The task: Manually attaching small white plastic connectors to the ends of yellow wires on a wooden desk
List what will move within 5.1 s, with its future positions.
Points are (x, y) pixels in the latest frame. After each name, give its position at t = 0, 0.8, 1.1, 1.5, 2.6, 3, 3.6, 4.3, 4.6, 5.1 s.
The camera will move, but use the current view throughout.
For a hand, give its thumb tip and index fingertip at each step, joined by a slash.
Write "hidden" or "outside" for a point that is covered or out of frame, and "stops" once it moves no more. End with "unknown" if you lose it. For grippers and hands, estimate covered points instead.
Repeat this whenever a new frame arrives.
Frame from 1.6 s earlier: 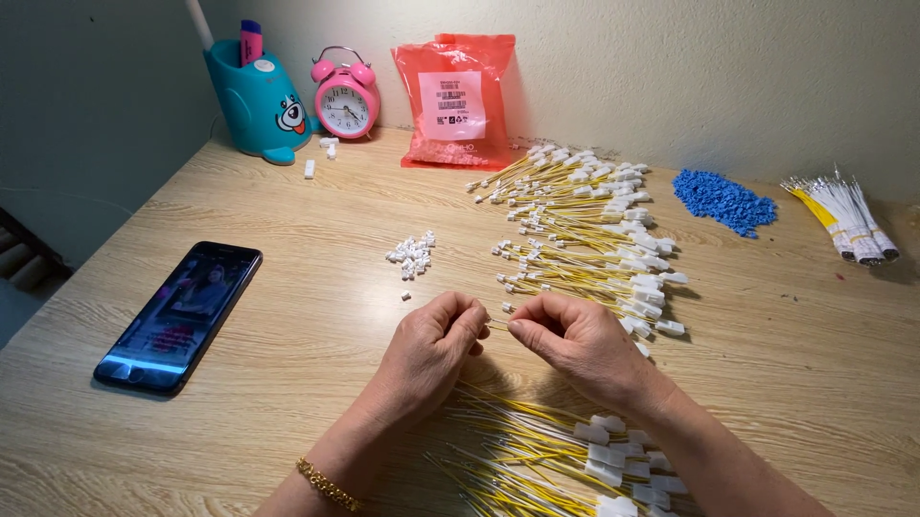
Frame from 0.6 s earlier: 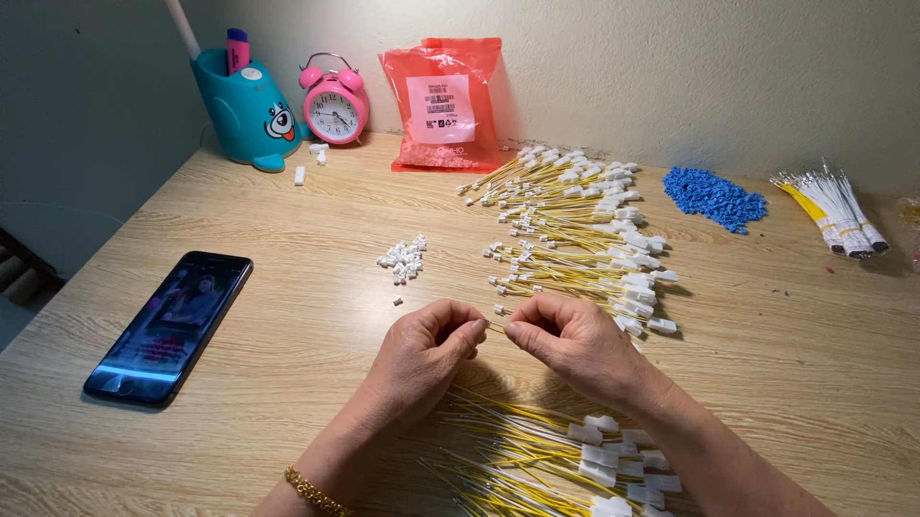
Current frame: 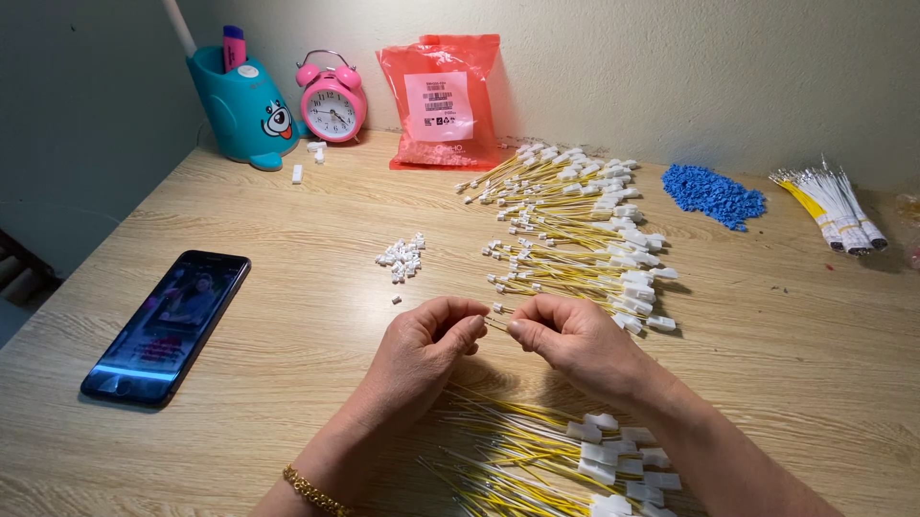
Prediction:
yellow wire pair with white plug: (497, 325) (493, 327) (492, 321) (493, 317) (493, 322) (500, 324) (514, 335) stops
small white connector: (397, 299) (397, 299) (397, 299) (397, 299) hidden hidden (492, 334) stops
left hand: (487, 317)/(490, 314) (487, 316)/(488, 321) (481, 316)/(486, 324) (469, 305)/(487, 314) (399, 301)/(394, 289) (433, 307)/(435, 303) (490, 335)/(490, 329) stops
right hand: (513, 325)/(509, 335) (501, 333)/(498, 335) (499, 326)/(495, 330) (506, 321)/(506, 333) (507, 325)/(508, 336) (515, 331)/(510, 334) (515, 336)/(519, 349) stops

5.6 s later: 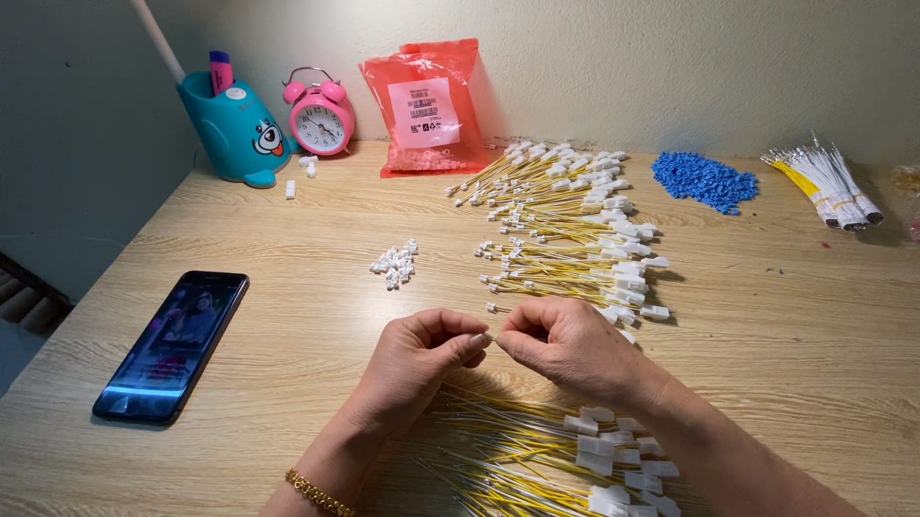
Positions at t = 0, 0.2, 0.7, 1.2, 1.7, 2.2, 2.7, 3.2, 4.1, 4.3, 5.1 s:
yellow wire pair with white plug: (494, 337) (493, 337) (544, 275) stops
small white connector: (487, 337) (488, 337) (488, 265) stops
yellow wire pair with white plug: hidden hidden (529, 406) (552, 403) (522, 358) (517, 354) (521, 322) (516, 309) (476, 325) (481, 315) (476, 323)
left hand: (485, 342)/(485, 331) (485, 343)/(485, 333) (469, 323)/(473, 296) (522, 384)/(512, 362) (529, 381)/(501, 311) (480, 351)/(474, 370) (468, 333)/(472, 332) (462, 317)/(466, 321) (469, 323)/(469, 336) (447, 298)/(455, 315) (460, 319)/(463, 333)
right hand: (501, 339)/(509, 356) (499, 338)/(505, 355) (562, 368)/(551, 348) (595, 411)/(596, 406) (598, 365)/(581, 336) (584, 360)/(567, 333) (572, 319)/(569, 308) (582, 311)/(574, 301) (480, 332)/(474, 335) (494, 321)/(488, 325) (487, 327)/(484, 331)

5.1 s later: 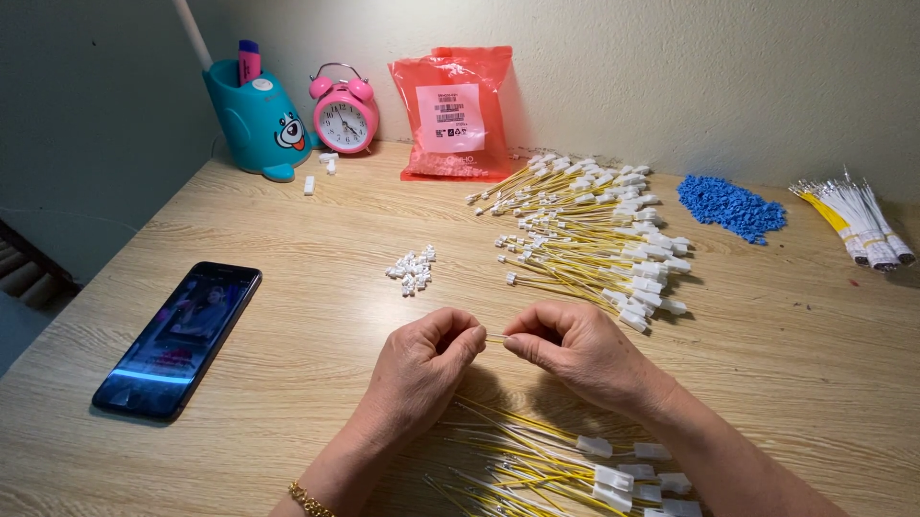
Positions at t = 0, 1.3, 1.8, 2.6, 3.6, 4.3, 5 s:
yellow wire pair with white plug: (496, 339) (501, 339) (502, 344) (498, 334) (501, 338) (506, 354) (510, 359)
left hand: (480, 334)/(481, 348) (485, 340)/(488, 350) (486, 341)/(489, 351) (474, 325)/(477, 333) (418, 317)/(412, 313) (488, 349)/(491, 358) (491, 359)/(490, 374)
right hand: (506, 344)/(503, 348) (512, 345)/(513, 354) (511, 350)/(512, 360) (513, 337)/(513, 348) (512, 340)/(516, 355) (517, 355)/(524, 370) (520, 358)/(524, 372)

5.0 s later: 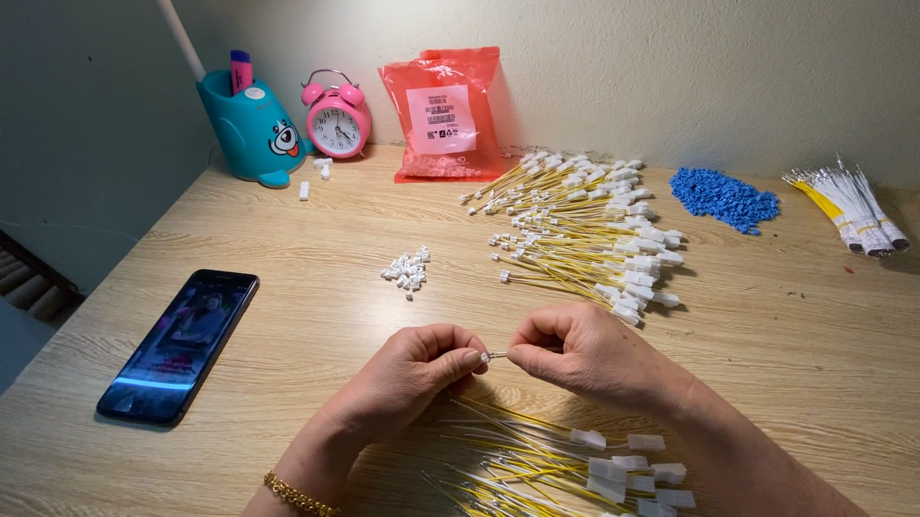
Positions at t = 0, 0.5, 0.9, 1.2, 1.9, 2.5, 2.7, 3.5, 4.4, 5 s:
yellow wire pair with white plug: (499, 355) (500, 360) (504, 364) (503, 361) (492, 349) (507, 317) (552, 313) stops
small white connector: (484, 358) (487, 362) (488, 367) (489, 363) (487, 346) (501, 302) (512, 284) stops
yellow wire pair with white plug: (526, 419) (526, 419) (526, 419) (526, 419) (526, 419) (526, 419) (526, 419) (539, 387) (567, 397) (540, 371)
left hand: (483, 356)/(482, 370) (483, 362)/(483, 374) (484, 364)/(483, 382) (485, 363)/(484, 378) (481, 349)/(483, 360) (486, 335)/(483, 319) (487, 347)/(484, 322) (502, 352)/(500, 325) (548, 400)/(547, 396) (552, 393)/(534, 345)
right hand: (511, 354)/(515, 368) (514, 358)/(519, 372) (517, 360)/(525, 373) (511, 360)/(518, 376) (499, 347)/(503, 364) (521, 310)/(516, 309) (558, 353)/(549, 323) (590, 419)/(590, 402) (568, 427)/(552, 362) (594, 387)/(592, 360)

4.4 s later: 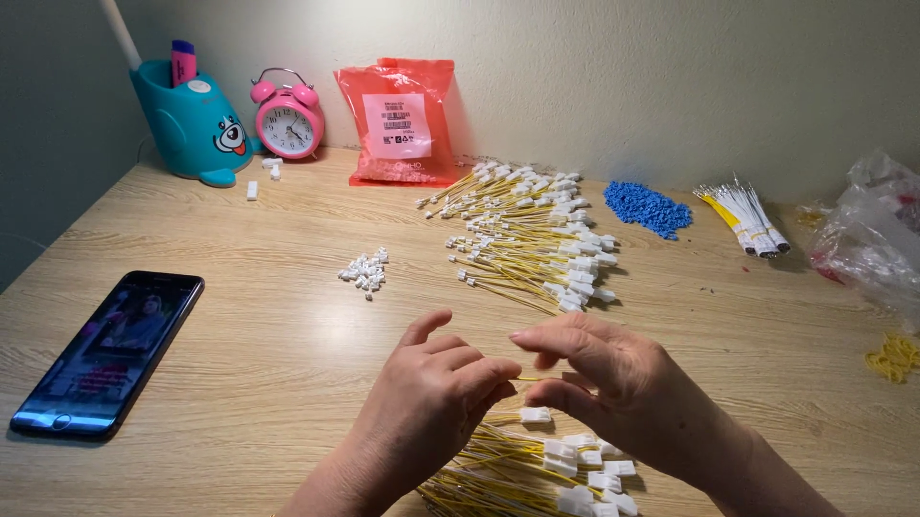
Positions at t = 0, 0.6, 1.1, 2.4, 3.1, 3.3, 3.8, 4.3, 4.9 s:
yellow wire pair with white plug: (529, 378) (502, 358) (507, 350) (454, 330) stops
left hand: (511, 382)/(510, 378) (516, 374)/(499, 330) (475, 352)/(466, 378) (426, 321)/(432, 319) (434, 326)/(438, 340) (430, 316)/(441, 326) (440, 333)/(446, 335) (440, 330)/(445, 341) (438, 325)/(444, 336)
right hand: (532, 401)/(518, 343) (551, 368)/(549, 344) (554, 368)/(549, 346) (467, 334)/(463, 340) (463, 336)/(459, 342) (468, 332)/(465, 337) (469, 333)/(466, 338) (466, 338)/(466, 346) (462, 337)/(456, 343)

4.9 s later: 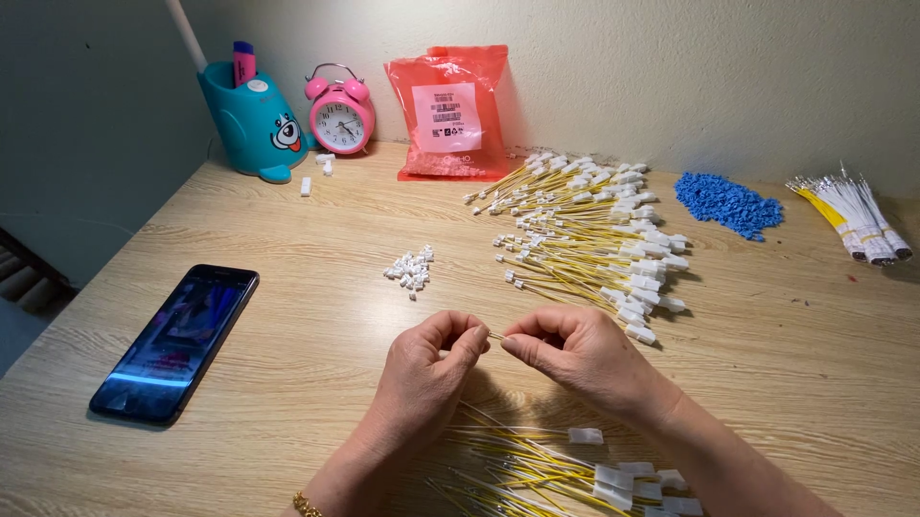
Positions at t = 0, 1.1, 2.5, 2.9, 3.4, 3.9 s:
left hand: (481, 331)/(487, 342) (391, 306)/(404, 287) (478, 321)/(492, 335) (484, 326)/(492, 339) stops
right hand: (506, 345)/(500, 351) (512, 333)/(516, 351) (516, 335)/(523, 350) (517, 334)/(523, 351) (518, 337)/(527, 360) (508, 334)/(513, 352)

